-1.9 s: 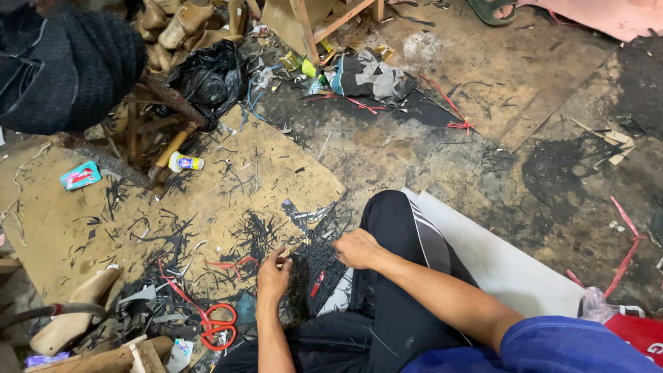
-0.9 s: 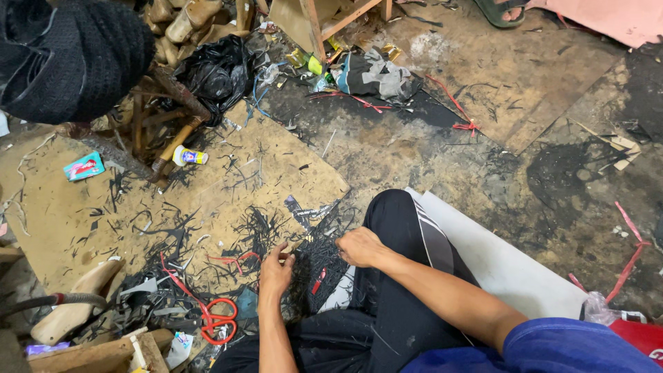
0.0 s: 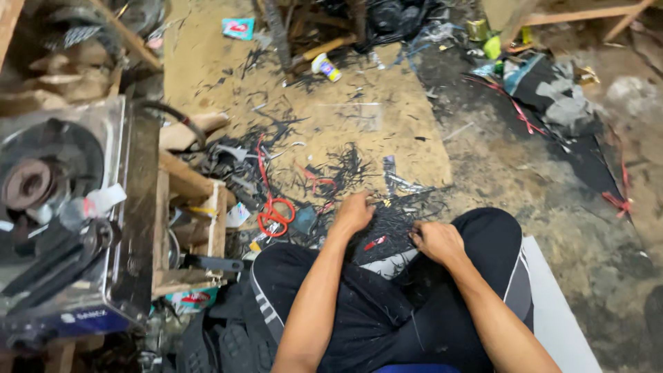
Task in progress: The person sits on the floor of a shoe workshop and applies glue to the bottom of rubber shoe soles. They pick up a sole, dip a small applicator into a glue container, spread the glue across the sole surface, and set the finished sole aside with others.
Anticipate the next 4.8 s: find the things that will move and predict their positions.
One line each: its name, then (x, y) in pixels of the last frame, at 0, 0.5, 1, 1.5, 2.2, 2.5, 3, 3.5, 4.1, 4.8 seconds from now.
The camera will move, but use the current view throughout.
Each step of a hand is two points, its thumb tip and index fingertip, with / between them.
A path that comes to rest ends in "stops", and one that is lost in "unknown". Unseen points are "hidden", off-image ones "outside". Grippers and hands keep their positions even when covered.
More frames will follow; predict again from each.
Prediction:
left hand: (374, 207)/(372, 192) (379, 200)/(377, 186) (380, 197)/(380, 183) (365, 201)/(367, 194) (412, 192)/(414, 180) (399, 204)/(399, 199) (394, 201)/(389, 202) (400, 204)/(393, 206) (402, 203)/(394, 205) (271, 278)/(267, 271)
right hand: (411, 236)/(416, 230) (416, 230)/(423, 227) (417, 228)/(422, 224) (410, 207)/(409, 206) (401, 192)/(400, 190) (398, 198)/(398, 195) (392, 193)/(396, 205) (395, 193)/(400, 203) (393, 193)/(399, 203) (393, 204)/(400, 209)

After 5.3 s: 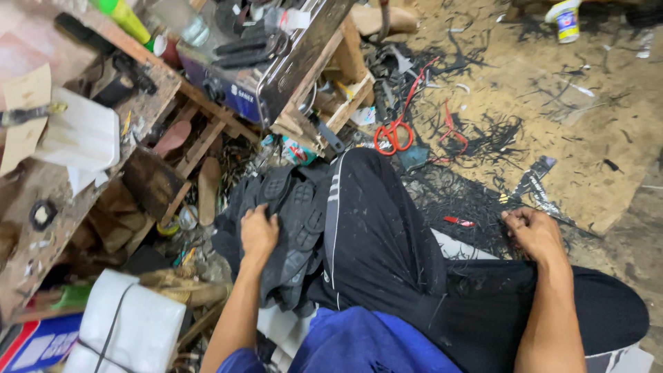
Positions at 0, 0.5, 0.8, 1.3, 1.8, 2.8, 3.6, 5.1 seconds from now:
black rubber shoe sole: (269, 207) (273, 217) (364, 217) (487, 190) (524, 169) (494, 175) (507, 174) (483, 174)
left hand: (275, 215)/(264, 203) (278, 233)/(273, 217) (348, 229)/(367, 203) (490, 187)/(491, 163) (482, 166)/(491, 148) (485, 177)/(489, 157) (473, 169)/(474, 154) (462, 159)/(482, 161)
right hand: (504, 213)/(509, 221) (503, 217)/(511, 224) (498, 215)/(504, 221) (509, 199)/(510, 189) (519, 194)/(528, 185) (490, 196)/(498, 194) (505, 191)/(522, 175) (470, 236)/(461, 211)

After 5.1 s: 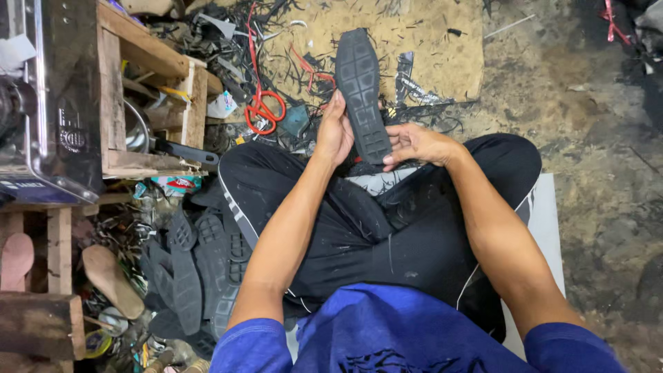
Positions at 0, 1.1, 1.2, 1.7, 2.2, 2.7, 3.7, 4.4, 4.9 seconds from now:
black rubber shoe sole: (363, 98) (361, 101) (365, 102) (399, 102) (401, 102) (391, 103) (340, 144) (164, 311) (164, 311)
left hand: (339, 92)/(357, 83) (357, 100)/(362, 87) (368, 107)/(365, 89) (346, 95)/(356, 86) (338, 97)/(357, 92) (348, 94)/(362, 89) (354, 112)/(356, 102) (227, 229)/(204, 208) (357, 157)/(359, 140)
right hand: (386, 159)/(367, 141) (385, 152)/(371, 134) (384, 138)/(376, 122) (407, 98)/(411, 96) (414, 97)/(415, 95) (404, 108)/(402, 103) (402, 116)/(409, 121) (403, 134)/(410, 131) (393, 209)/(390, 176)

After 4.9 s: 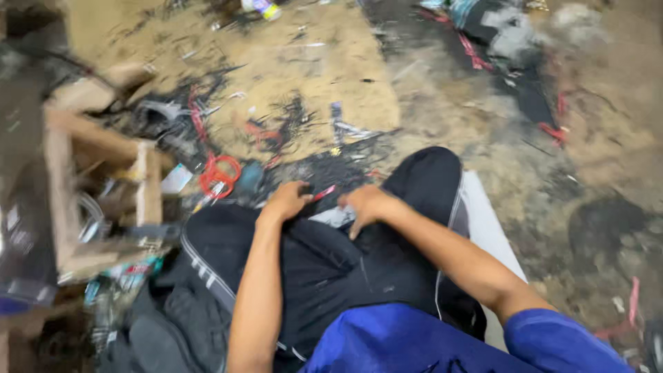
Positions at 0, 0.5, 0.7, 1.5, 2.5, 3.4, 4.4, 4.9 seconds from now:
left hand: (312, 195)/(310, 180) (304, 189)/(302, 174) stops
right hand: (356, 234)/(345, 206) (333, 215)/(333, 197) (338, 275)/(337, 260) (344, 189)/(338, 177) (329, 216)/(327, 210) (329, 225)/(330, 219) stops

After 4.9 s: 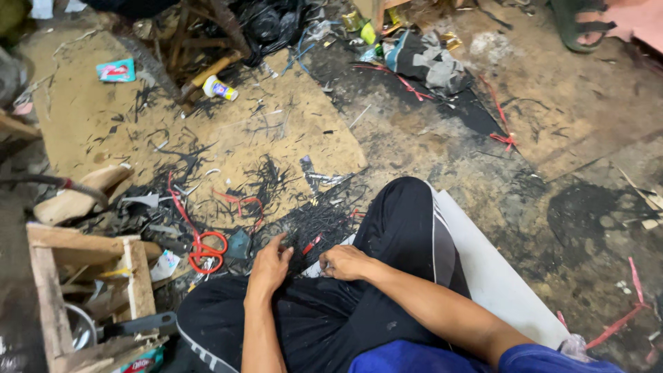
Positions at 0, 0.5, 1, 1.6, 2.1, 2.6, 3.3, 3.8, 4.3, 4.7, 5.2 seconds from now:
left hand: (290, 249)/(284, 234) (295, 242)/(286, 228) (294, 240)/(286, 227) (295, 241)/(286, 227) (297, 240)/(288, 224) (297, 244)/(290, 228) (296, 243)/(289, 229) (297, 238)/(291, 225) (297, 235)/(291, 221) (294, 242)/(289, 230) (291, 242)/(286, 232)
right hand: (325, 274)/(324, 268) (327, 265)/(323, 260) (326, 268)/(327, 261) (326, 267)/(326, 262) (330, 225)/(326, 222) (482, 4)/outside outside unknown

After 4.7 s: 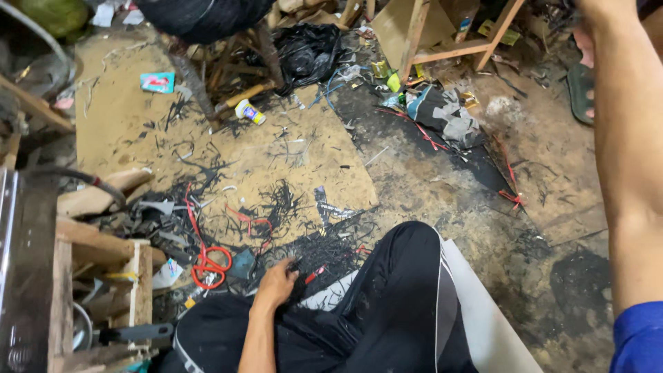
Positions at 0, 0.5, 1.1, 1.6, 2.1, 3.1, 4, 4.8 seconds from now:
white plastic jug: hidden hidden (544, 72) (349, 209) (301, 232) (316, 223) (320, 217) (322, 221)
left hand: (295, 273)/(292, 259) (292, 272)/(288, 260) (298, 266)/(292, 254) (300, 252)/(282, 227) (306, 237)/(299, 240) (281, 248)/(281, 239) outside outside
right hand: (546, 4)/(546, 3) (564, 28)/(575, 11) (527, 111)/(560, 83) (365, 228)/(363, 196) (327, 235)/(325, 208) (329, 234)/(332, 213) (334, 232)/(336, 212) (331, 233)/(337, 212)

